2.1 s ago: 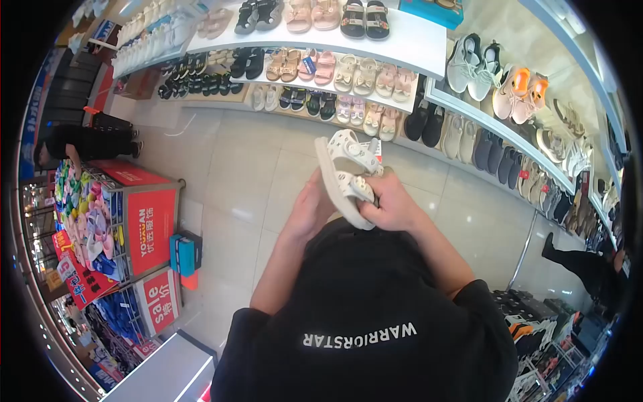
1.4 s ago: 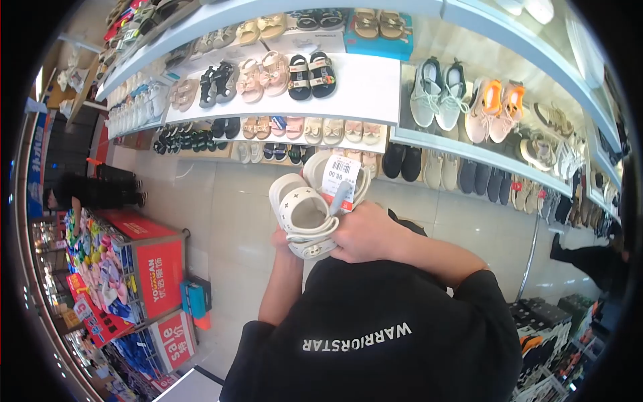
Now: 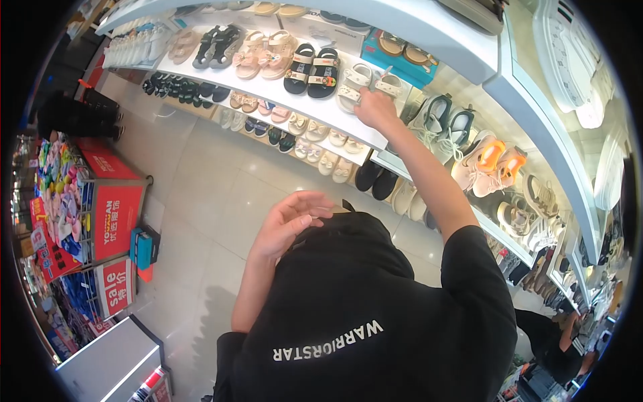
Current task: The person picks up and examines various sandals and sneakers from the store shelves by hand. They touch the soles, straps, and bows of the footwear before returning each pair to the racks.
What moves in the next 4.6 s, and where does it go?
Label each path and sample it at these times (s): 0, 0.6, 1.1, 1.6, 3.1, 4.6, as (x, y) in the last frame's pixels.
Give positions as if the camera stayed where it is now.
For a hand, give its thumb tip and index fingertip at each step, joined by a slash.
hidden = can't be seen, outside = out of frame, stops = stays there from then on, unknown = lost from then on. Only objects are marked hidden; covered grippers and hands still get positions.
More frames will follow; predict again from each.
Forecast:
pair of sandals with checkered bows: (404, 48) (390, 40) (393, 57) (348, 200) (295, 272) (296, 241)
left hand: (309, 215)/(321, 193) (295, 227)/(304, 203) (295, 229)/(304, 208) (314, 217)/(312, 192) (262, 226)/(298, 215) unknown
right hand: (360, 105)/(365, 98) (387, 37)/(397, 19) (404, 59)/(403, 56) (371, 168)/(348, 162) (327, 236)/(306, 239) (325, 249)/(319, 229)

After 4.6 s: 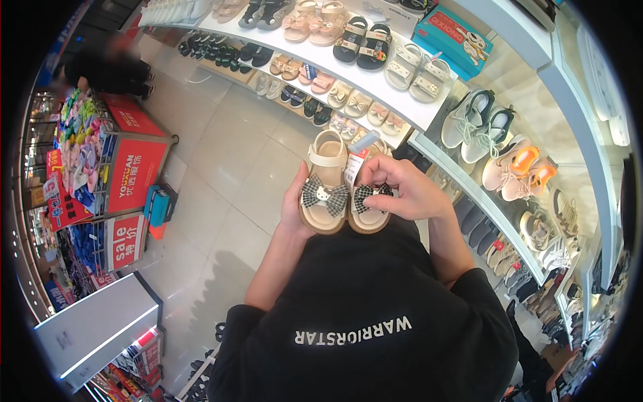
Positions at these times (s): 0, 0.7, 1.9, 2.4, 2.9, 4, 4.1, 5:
pair of sandals with checkered bows: (348, 186) (344, 179) (347, 180) (348, 179) (348, 179) (363, 158) stops
right hand: (367, 209)/(364, 187) (361, 196)/(367, 178) (362, 205)/(375, 192) (364, 201)/(374, 189) (352, 217)/(352, 182) (362, 191)/(365, 160) (362, 190)/(364, 162) (388, 147)/(373, 147)

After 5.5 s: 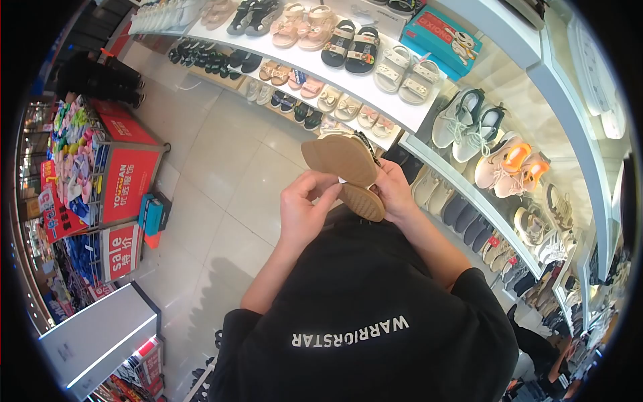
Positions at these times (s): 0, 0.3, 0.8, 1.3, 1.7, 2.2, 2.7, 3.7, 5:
pair of sandals with checkered bows: (346, 171) (346, 174) (357, 173) (358, 166) (363, 159) (436, 36) stops
pair of brown AIR sport sandals: hidden hidden hidden hidden hidden hidden outside outside (515, 131)
left hand: (335, 186)/(336, 181) (335, 186)/(336, 182) (350, 224)/(352, 185) (342, 200)/(352, 176) (341, 209)/(353, 170) (343, 222)/(362, 179) (315, 214)/(338, 185) (225, 171)/(251, 151) (238, 155)/(278, 139)
right hand: (369, 165)/(353, 163) (364, 173)/(352, 170) (362, 180)/(356, 173) (358, 194)/(363, 170) (364, 186)/(367, 161) (437, 44)/(444, 30) (435, 29)/(447, 13) (335, 89)/(350, 63) (597, 170)/(580, 110)

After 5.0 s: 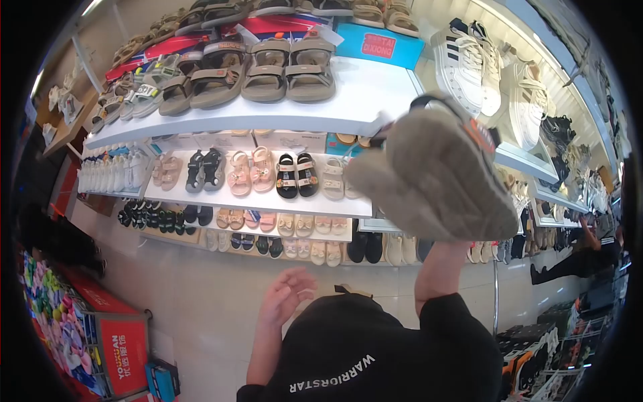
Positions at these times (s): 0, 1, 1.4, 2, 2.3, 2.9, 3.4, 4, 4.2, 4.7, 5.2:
pair of brown AIR sport sandals: (434, 173) (271, 284) (251, 299) (272, 294) (292, 286) (328, 222) (379, 77) (377, 76) (378, 74) (372, 81) (374, 72)
left hand: (285, 289)/(302, 267) (247, 330)/(260, 294) (224, 347)/(224, 309) (229, 323)/(248, 303) (248, 321)/(277, 293) (311, 335)/(317, 249) (355, 140)/(357, 97) (355, 146)/(361, 107) (353, 146)/(359, 107) (351, 142)/(359, 110) (344, 145)/(353, 110)
right hand: (482, 167)/(461, 147) (280, 310)/(276, 304) (257, 338)/(245, 333) (267, 330)/(254, 323) (286, 318)/(281, 307) (351, 275)/(353, 265) (373, 84)/(382, 74) (366, 86)/(374, 74) (360, 87)/(376, 76) (369, 85)/(377, 80) (360, 87)/(367, 71)

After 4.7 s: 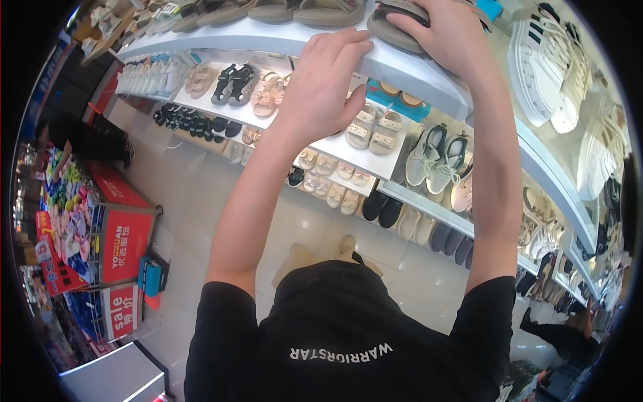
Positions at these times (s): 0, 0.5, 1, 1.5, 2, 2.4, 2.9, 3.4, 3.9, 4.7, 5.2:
pair of brown AIR sport sandals: (417, 22) (421, 13) (437, 26) stops
pair of khaki sport sandals with tags: (306, 10) (306, 10) outside outside (245, 134) (262, 180) (243, 176) (215, 173) (189, 171) (190, 142) outside
left hand: (358, 84)/(372, 44) (346, 85)/(361, 42) (331, 83)/(345, 44) (301, 109)/(327, 81) (171, 101)/(220, 65) (223, 150)/(240, 144) (221, 147)/(241, 141) (186, 163)/(222, 163) (153, 182)/(190, 148) (172, 201)/(200, 155) (185, 182)/(209, 128)
right hand: (395, 17)/(413, 16) (385, 18)/(403, 5) (271, 5)/outside (252, 23)/outside (292, 149)/(299, 116) (294, 187)/(284, 171) (233, 202)/(238, 196) (205, 203)/(205, 196) (190, 208)/(183, 194) (193, 195)/(187, 191) (266, 8)/outside

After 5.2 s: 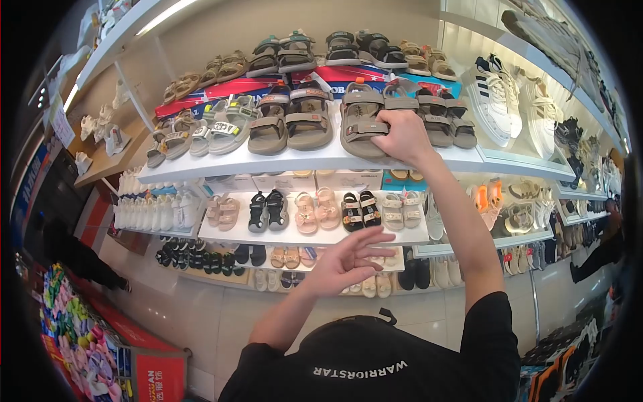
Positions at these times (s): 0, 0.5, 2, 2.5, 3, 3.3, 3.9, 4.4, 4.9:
pair of khaki sport sandals with tags: (380, 119) (361, 112) (248, 139) hidden hidden hidden hidden hidden hidden
pair of gray sandals with yellow accents: (171, 139) (171, 139) (163, 144) (174, 136) (174, 145) (174, 150) (137, 258) (132, 279) (117, 276)
left hand: (371, 272)/(380, 225) (361, 290)/(369, 269) (194, 309)/(198, 299) (164, 276)/(169, 266) (142, 250)/(148, 242) (140, 253)/(147, 247) (111, 254)/(120, 242) (103, 271)/(107, 263) (102, 271)/(105, 258)
right hand: (375, 136)/(380, 124) (363, 124)/(365, 115) (150, 157)/(152, 135) (156, 152)/(162, 140) (155, 158)/(160, 148) (152, 168)/(156, 158) (136, 247)/(133, 240) (133, 267)/(133, 265) (104, 280)/(109, 279)

